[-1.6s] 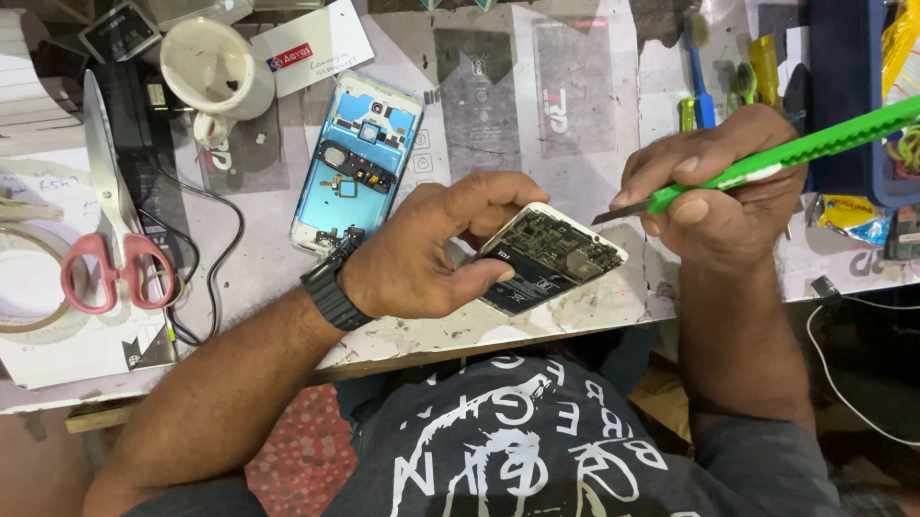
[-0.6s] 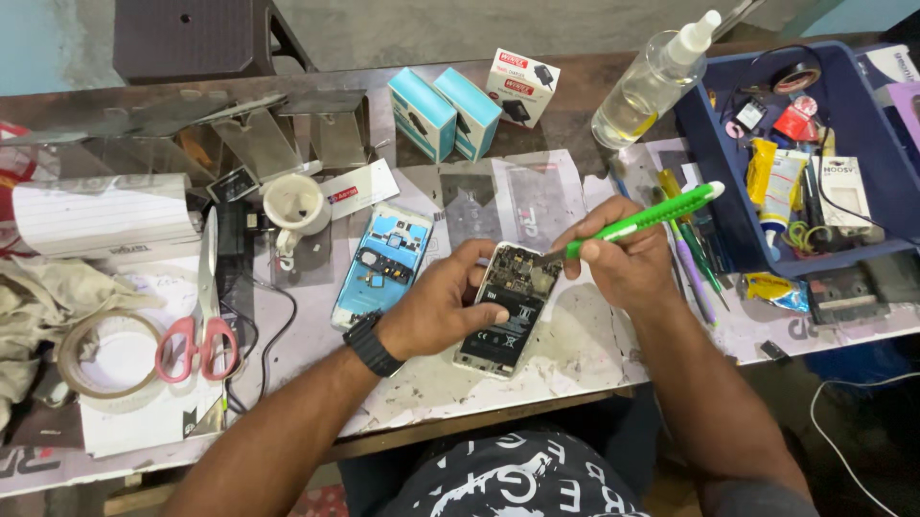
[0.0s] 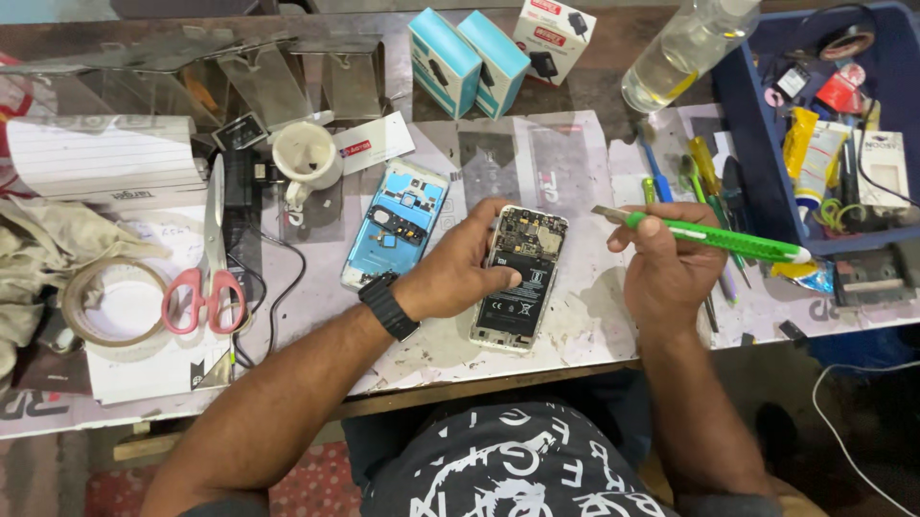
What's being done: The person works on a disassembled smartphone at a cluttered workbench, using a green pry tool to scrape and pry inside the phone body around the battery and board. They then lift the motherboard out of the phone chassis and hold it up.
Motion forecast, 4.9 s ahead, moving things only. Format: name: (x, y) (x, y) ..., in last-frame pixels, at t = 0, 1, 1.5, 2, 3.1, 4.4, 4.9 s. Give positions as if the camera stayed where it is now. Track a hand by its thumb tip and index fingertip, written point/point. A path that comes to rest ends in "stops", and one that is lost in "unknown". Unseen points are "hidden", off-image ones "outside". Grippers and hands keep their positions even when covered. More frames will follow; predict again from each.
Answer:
opened white smartphone with black battery: (519, 279) (328, 376) (111, 473) (99, 510) (171, 435) (150, 442) (162, 441)
green utility knife: (704, 234) (465, 366) hidden hidden (291, 474) (237, 451) (252, 440)
phone motherboard: (530, 234) (334, 325) (104, 429) (96, 473) (181, 393) (157, 401) (169, 402)
left hand: (529, 276)/(536, 203) (352, 372)/(349, 256) (134, 473)/(99, 355) (123, 503)/(108, 411) (168, 442)/(172, 361) (161, 446)/(161, 362) (167, 449)/(168, 367)
right hand: (650, 210)/(656, 204) (413, 268)/(429, 267) unknown

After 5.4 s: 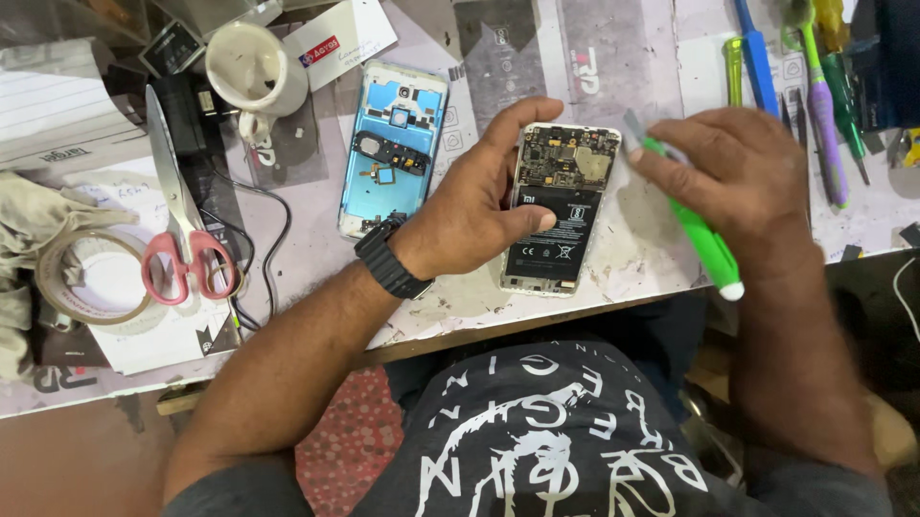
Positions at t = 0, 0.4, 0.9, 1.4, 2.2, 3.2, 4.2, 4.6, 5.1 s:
opened white smartphone with black battery: (559, 210) (577, 196) (590, 175) (589, 182) (588, 190) (502, 206) (506, 216) (511, 224) (513, 213)
green utility knife: (690, 215) hidden hidden hidden hidden (671, 110) stops
yellow-green precision screwdriver: (735, 75) (735, 75) (735, 75) (735, 75) (735, 75) (735, 75) (614, 187) (657, 178) (604, 183)
phone motherboard: (568, 158) (588, 147) (611, 124) (611, 131) (613, 142) (520, 160) (524, 170) (528, 177) (535, 164)
left hand: (551, 220)/(558, 102) (564, 211)/(574, 117) (580, 192)/(599, 116) (563, 189)/(600, 115) (566, 194)/(600, 120) (496, 207)/(512, 92) (514, 203)/(504, 120) (516, 207)/(492, 148) (517, 200)/(516, 126)
right hand: (650, 149)/(643, 148) (660, 136)/(668, 84) (645, 151)/(631, 80) (653, 180)/(636, 93) (635, 190)/(620, 96) (693, 145)/(709, 115) (604, 153)/(614, 147) (641, 124)/(650, 110) (601, 172)/(688, 120)

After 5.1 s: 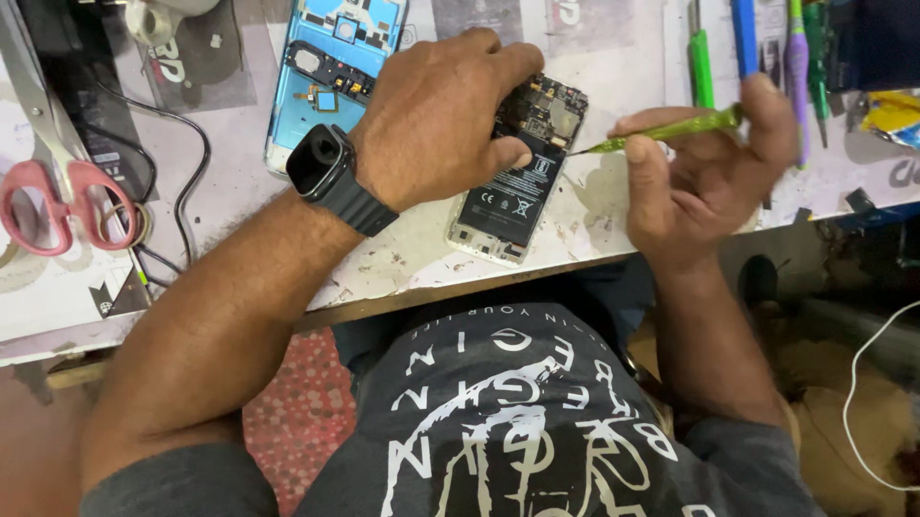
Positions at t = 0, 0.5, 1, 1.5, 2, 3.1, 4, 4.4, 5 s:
opened white smartphone with black battery: (519, 169) (532, 152) (535, 154) (535, 157) stops
yellow-green precision screwdriver: (661, 131) (675, 104) (661, 114) (651, 118) (647, 115) (642, 121) (642, 127) stops
phone motherboard: (548, 112) (561, 93) (564, 93) (564, 96) (567, 94) (565, 101) stops
left hand: (523, 155)/(530, 64) (534, 144)/(544, 41) (537, 144)/(545, 42) (539, 145)/(548, 47) (542, 143)/(550, 42) (538, 153)/(544, 53) stops
right hand: (636, 122)/(766, 56) (651, 112)/(781, 39) (649, 127)/(732, 72) (642, 130)/(714, 78) (644, 122)/(695, 87) (656, 131)/(687, 102) (652, 136)/(681, 113) stops

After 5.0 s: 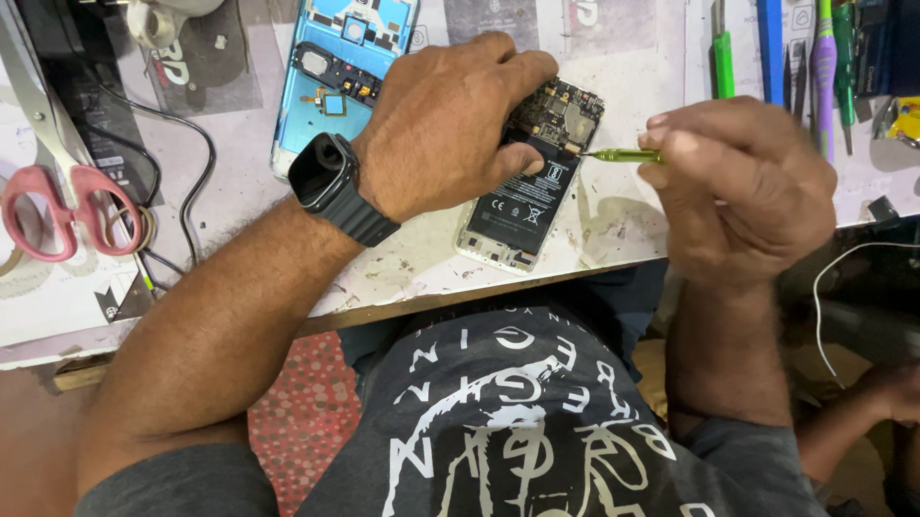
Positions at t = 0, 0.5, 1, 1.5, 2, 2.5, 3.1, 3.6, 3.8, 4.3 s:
opened white smartphone with black battery: (532, 174) (531, 174) (526, 175) (516, 178) (524, 178) (522, 177) (519, 179) stops
yellow-green precision screwdriver: (632, 155) (634, 151) (625, 157) (615, 160) (624, 158) (623, 159) (624, 159) (623, 155) (630, 152) (664, 146)
phone motherboard: (562, 115) (562, 114) (555, 117) (544, 121) (554, 120) (552, 119) (547, 121) stops
left hand: (532, 163)/(542, 65) (532, 162)/(543, 66) (526, 165)/(536, 66) (517, 168)/(526, 71) (524, 165)/(534, 70) (524, 166)/(532, 70) (521, 165)/(530, 70) (518, 166)/(527, 70) (517, 167)/(527, 71) (520, 162)/(535, 83)
right hand: (644, 154)/(676, 140) (652, 155)/(682, 134) (644, 159)/(661, 148) (624, 162)/(651, 148) (635, 163)/(664, 153) (634, 170)/(669, 139) (627, 174)/(667, 142) (641, 157)/(671, 133) (660, 155)/(702, 125) (699, 136)/(761, 104)

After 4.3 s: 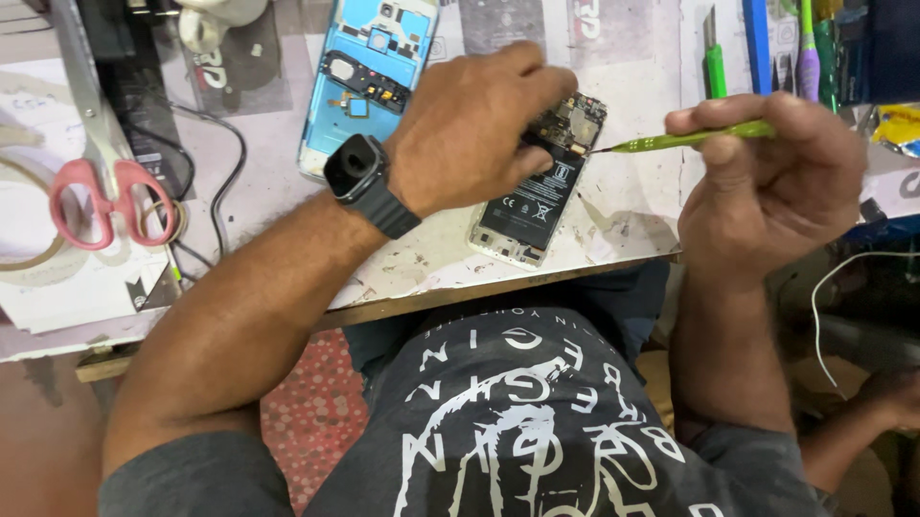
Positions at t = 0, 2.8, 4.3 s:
opened white smartphone with black battery: (539, 178) (518, 170) (465, 195)
yellow-green precision screwdriver: (687, 138) (646, 128) (582, 156)
phone motherboard: (571, 122) (539, 111) (482, 141)
left hand: (545, 159)/(562, 84) (440, 45)/(418, 0) (425, 241)/(425, 158)
right hand: (720, 128)/(779, 96) (694, 101)/(734, 45) (483, 145)/(483, 111)

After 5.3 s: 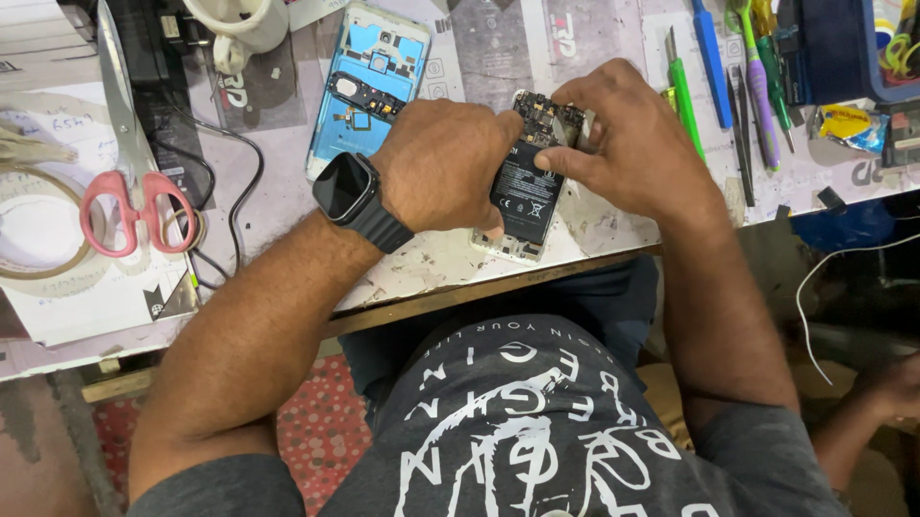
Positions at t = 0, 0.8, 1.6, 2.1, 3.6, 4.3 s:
phone motherboard: (551, 121) (552, 119) (554, 116) (554, 113) (557, 118) (600, 69)
right hand: (547, 166)/(566, 105) (527, 158)/(549, 87) (543, 163)/(567, 100) (527, 155)/(560, 87) (585, 113)/(580, 85) (636, 74)/(643, 49)

